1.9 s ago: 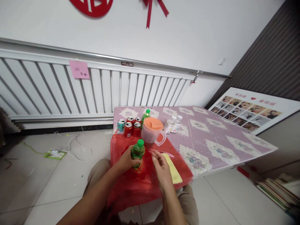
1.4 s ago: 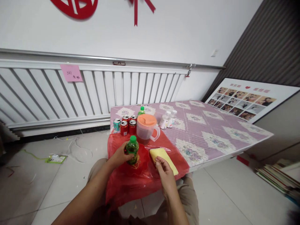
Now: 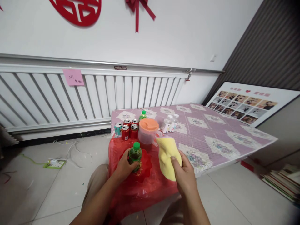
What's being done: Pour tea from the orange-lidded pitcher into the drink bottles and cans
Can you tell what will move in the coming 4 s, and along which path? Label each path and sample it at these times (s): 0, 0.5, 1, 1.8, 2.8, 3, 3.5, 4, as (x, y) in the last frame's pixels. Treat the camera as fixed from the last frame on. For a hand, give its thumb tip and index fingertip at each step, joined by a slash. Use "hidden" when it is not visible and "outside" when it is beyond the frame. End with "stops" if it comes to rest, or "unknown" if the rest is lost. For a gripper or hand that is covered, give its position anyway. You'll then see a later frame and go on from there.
green tea bottle with green cap: (135, 156) (131, 159) (133, 156) (132, 154) stops
yellow cloth: (169, 157) (130, 143) (138, 146) (140, 154) (139, 156) stops
right hand: (172, 155)/(172, 148) (135, 152)/(129, 140) (140, 146)/(139, 139) (142, 157)/(145, 145) (140, 160)/(144, 148) (141, 160)/(144, 148) (140, 161)/(143, 149) (141, 162)/(142, 150)

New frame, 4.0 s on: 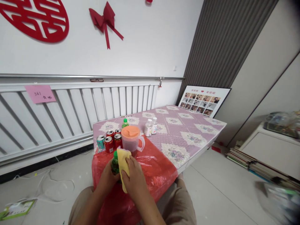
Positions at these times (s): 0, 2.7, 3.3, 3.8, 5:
yellow cloth: (124, 166) (111, 151) (121, 160) (128, 177) (142, 168)
left hand: (121, 171)/(120, 159) (122, 171)/(117, 158) (121, 171)/(117, 157) (122, 170)/(117, 156) (121, 168)/(112, 153)
right hand: (125, 171)/(125, 158) (119, 158)/(113, 149) (126, 164)/(123, 154) (133, 180)/(128, 170) (145, 166)/(146, 157)

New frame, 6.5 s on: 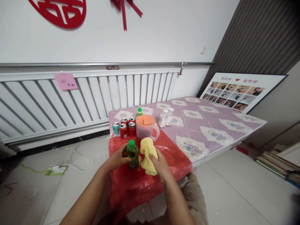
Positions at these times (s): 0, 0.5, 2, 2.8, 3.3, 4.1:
yellow cloth: (149, 156) (155, 158) (166, 171) (157, 166) (157, 175) (141, 152)
left hand: (132, 160)/(132, 145) (137, 166)/(140, 164) (160, 159)/(160, 152) (162, 167)/(156, 156) (156, 176)/(154, 160) (133, 156)/(130, 143)
right hand: (149, 154)/(149, 148) (156, 155)/(157, 148) (171, 165)/(168, 158) (162, 170)/(162, 156) (159, 172)/(154, 168) (141, 154)/(138, 142)

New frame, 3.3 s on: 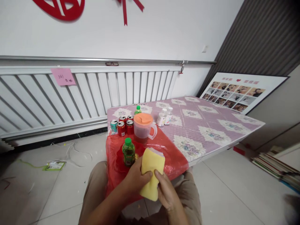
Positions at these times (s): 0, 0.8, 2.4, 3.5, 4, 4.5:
yellow cloth: (152, 173) (137, 150) (137, 160) (134, 150) (139, 147) (123, 139)
left hand: (152, 174)/(150, 158) (129, 153)/(127, 140) (126, 150)/(126, 139) (127, 152)/(126, 141) (127, 153)/(126, 141) (127, 153)/(127, 144)
right hand: (154, 170)/(150, 166) (138, 151)/(135, 139) (139, 158)/(137, 146) (136, 149)/(134, 135) (140, 146)/(138, 133) (128, 146)/(120, 139)

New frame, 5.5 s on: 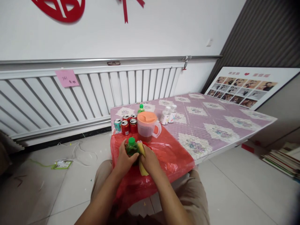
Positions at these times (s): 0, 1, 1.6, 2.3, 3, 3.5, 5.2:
green tea bottle with green cap: (132, 150) (128, 152) (124, 146) (128, 148) (125, 150) (127, 153) (124, 150)
yellow cloth: (142, 158) (144, 163) (143, 171) (141, 158) (141, 172) (143, 175) (141, 175)
left hand: (136, 153)/(127, 139) (128, 154)/(124, 139) (123, 147)/(117, 136) (134, 150)/(124, 140) (127, 145)/(119, 137) (127, 155)/(125, 139) (122, 150)/(119, 137)
right hand: (143, 155)/(139, 143) (146, 159)/(141, 148) (144, 163)/(142, 155) (143, 162)/(142, 147) (143, 162)/(141, 157) (143, 163)/(141, 159) (141, 164)/(139, 158)

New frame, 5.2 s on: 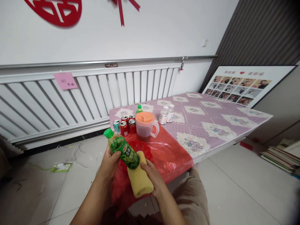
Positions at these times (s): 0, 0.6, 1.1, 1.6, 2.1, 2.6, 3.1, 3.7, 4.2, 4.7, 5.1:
green tea bottle with green cap: (123, 149) (124, 151) (117, 147) (122, 151) (122, 152) (119, 149) (121, 150) (121, 150) (122, 151) (115, 147) (119, 150)
yellow cloth: (140, 174) (136, 155) (135, 172) (137, 177) (145, 165) (135, 159) (136, 177) (144, 170) (132, 151) (134, 171) (136, 178)
left hand: (121, 150)/(118, 137) (128, 152)/(122, 139) (116, 145)/(111, 138) (117, 152)/(118, 137) (124, 151)/(119, 139) (119, 147)/(115, 140) (117, 146)/(116, 137) (123, 155)/(118, 140) (128, 152)/(122, 140) (116, 146)/(110, 140) (122, 154)/(117, 139)
right hand: (140, 163)/(138, 158) (138, 157)/(136, 140) (136, 163)/(136, 153) (137, 164)/(134, 160) (146, 158)/(146, 146) (139, 165)/(135, 149) (136, 165)/(134, 157) (144, 161)/(143, 153) (137, 164)/(132, 148) (136, 162)/(137, 153) (135, 165)/(133, 159)

